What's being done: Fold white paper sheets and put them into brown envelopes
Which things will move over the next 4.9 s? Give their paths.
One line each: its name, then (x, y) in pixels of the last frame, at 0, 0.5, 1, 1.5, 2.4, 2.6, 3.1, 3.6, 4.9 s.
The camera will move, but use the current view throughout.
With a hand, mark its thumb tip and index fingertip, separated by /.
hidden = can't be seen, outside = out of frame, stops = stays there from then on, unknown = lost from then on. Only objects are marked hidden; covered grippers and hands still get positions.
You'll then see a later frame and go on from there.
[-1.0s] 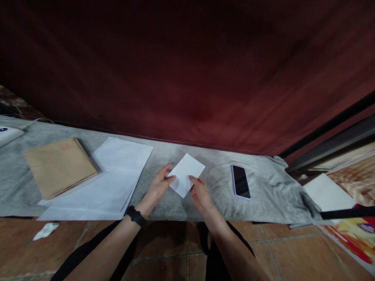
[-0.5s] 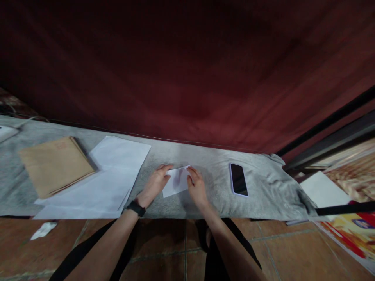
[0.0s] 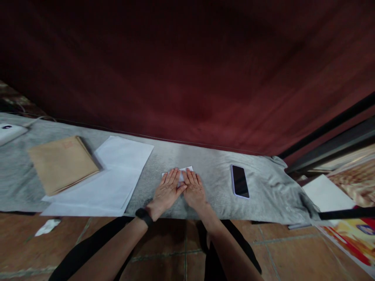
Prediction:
small folded white paper: (181, 177) (176, 184) (177, 185) (180, 184) (185, 184) (185, 184) hidden hidden (185, 180)
brown envelope: (64, 163) (64, 163) (61, 162) (108, 158) (179, 164) (183, 170) (181, 176) (183, 177) (163, 170)
left hand: (184, 187)/(180, 173) (131, 170)/(120, 159) (85, 176)/(53, 177) (114, 171)/(100, 173) (188, 192)/(184, 197) (182, 191)/(183, 172) (175, 191)/(183, 167) (175, 190)/(183, 167) (157, 181)/(160, 156)
right hand: (184, 184)/(183, 172) (191, 181)/(194, 172) (191, 181)/(195, 175) (195, 174)/(196, 173) (192, 171)/(191, 171) (194, 175)/(192, 175) (197, 177)/(194, 175) (203, 172)/(202, 168) (195, 174)/(197, 170)

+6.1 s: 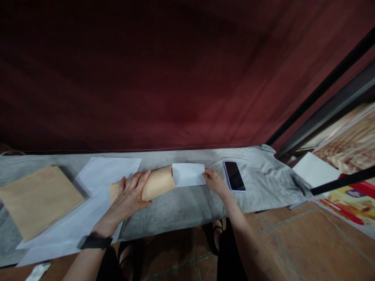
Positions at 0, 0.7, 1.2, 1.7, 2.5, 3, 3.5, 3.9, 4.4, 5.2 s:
brown envelope: (151, 185) (159, 186) (162, 186) (165, 187) (167, 186) (167, 184) (169, 174) stops
left hand: (147, 198)/(149, 171) (156, 198)/(159, 172) (158, 200)/(162, 173) (162, 201)/(166, 173) (163, 200)/(167, 174) (166, 197)/(166, 172) (161, 184)/(158, 184) (177, 191)/(173, 188) (174, 191)/(171, 185) (161, 190)/(160, 180)
right hand: (204, 175)/(203, 179) (191, 180)/(195, 187) (189, 177)/(188, 181) (183, 182)/(183, 187) (186, 183)/(189, 176) (186, 182)/(187, 182) (191, 178)/(192, 178) (188, 182)/(190, 180) (190, 179)/(191, 178) (189, 183)/(186, 181)

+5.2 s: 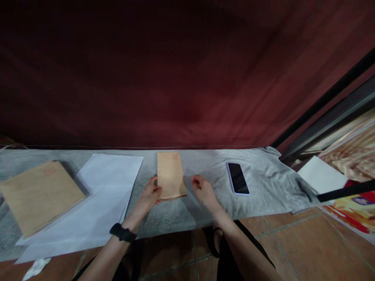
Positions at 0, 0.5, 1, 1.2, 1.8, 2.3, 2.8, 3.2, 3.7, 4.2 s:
left hand: (162, 189)/(162, 180) (163, 182)/(163, 176) (179, 171)/(180, 163) (175, 182)/(177, 171) (167, 207)/(170, 199) (163, 201)/(167, 198) (165, 203)/(169, 197) (173, 211)/(175, 199) (171, 217)/(176, 204) (170, 217)/(176, 204)
right hand: (191, 184)/(188, 181) (175, 199)/(174, 184) (174, 199)/(174, 184) (175, 199)/(174, 186) (181, 205)/(176, 194) (183, 197)/(178, 192) (182, 199)/(179, 196) (175, 195)/(169, 190) (167, 184)/(162, 176) (162, 183)/(157, 174)

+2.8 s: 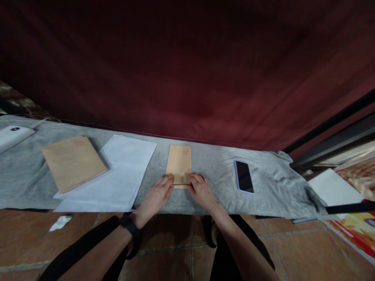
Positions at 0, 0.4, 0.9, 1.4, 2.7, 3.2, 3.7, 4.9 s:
left hand: (172, 187)/(176, 183) (179, 195)/(182, 185) (177, 200)/(183, 189) (177, 200)/(182, 189) (180, 180)/(184, 175) (172, 183)/(173, 171) unknown
right hand: (188, 186)/(186, 183) (183, 181)/(178, 176) (175, 170)/(172, 163) (171, 170)/(168, 161) (181, 193)/(175, 191) (182, 189)/(178, 187) (178, 191)/(175, 184) (188, 188)/(181, 193)

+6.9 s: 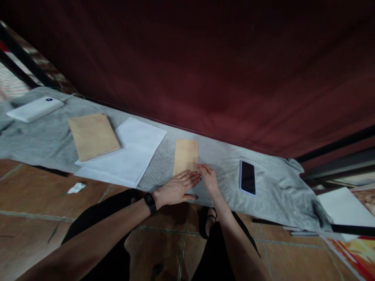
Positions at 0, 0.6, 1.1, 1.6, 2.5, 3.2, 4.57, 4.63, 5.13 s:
brown envelope: (186, 158) (187, 157) (187, 145) (186, 152) (191, 147) (226, 164) (228, 169) stops
left hand: (195, 200)/(200, 181) (187, 185)/(191, 176) (182, 166)/(182, 167) (189, 165)/(185, 161) (191, 168)/(184, 173) (189, 173)/(187, 176) (151, 159)/(146, 153) (151, 160)/(147, 153) (152, 164)/(157, 154)
right hand: (201, 166)/(197, 167) (201, 167)/(200, 167) (201, 163)/(196, 163) (190, 167)/(190, 169) (189, 174)/(189, 161) (224, 175)/(225, 177) (163, 152)/(164, 152) (160, 150)/(161, 149) (158, 145)/(158, 144)

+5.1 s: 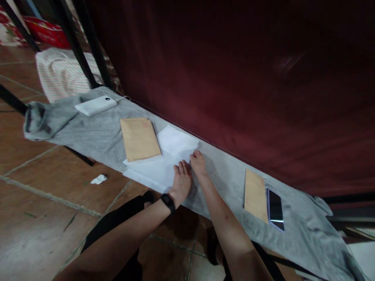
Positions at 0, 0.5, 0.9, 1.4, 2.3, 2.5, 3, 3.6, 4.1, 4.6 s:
white paper sheet: (172, 157) (179, 157) (214, 178) (217, 182) (217, 182) (217, 183) (217, 182) (218, 181) stops
left hand: (186, 175)/(189, 164) (196, 177)/(203, 166) (196, 168)/(196, 158) (203, 173)/(203, 163) (211, 182)/(209, 169) (208, 183)/(206, 169) (209, 215)/(221, 195) (208, 211)/(219, 197) (206, 209)/(219, 199) (198, 198)/(210, 196)
right hand: (190, 156)/(192, 155) (200, 153)/(199, 153) (239, 177)/(240, 178) (231, 180)/(233, 175) (223, 188)/(227, 177) (224, 193)/(228, 183) (234, 192)/(234, 180) (246, 187)/(248, 179) (226, 196)/(224, 184) (242, 217)/(227, 202)

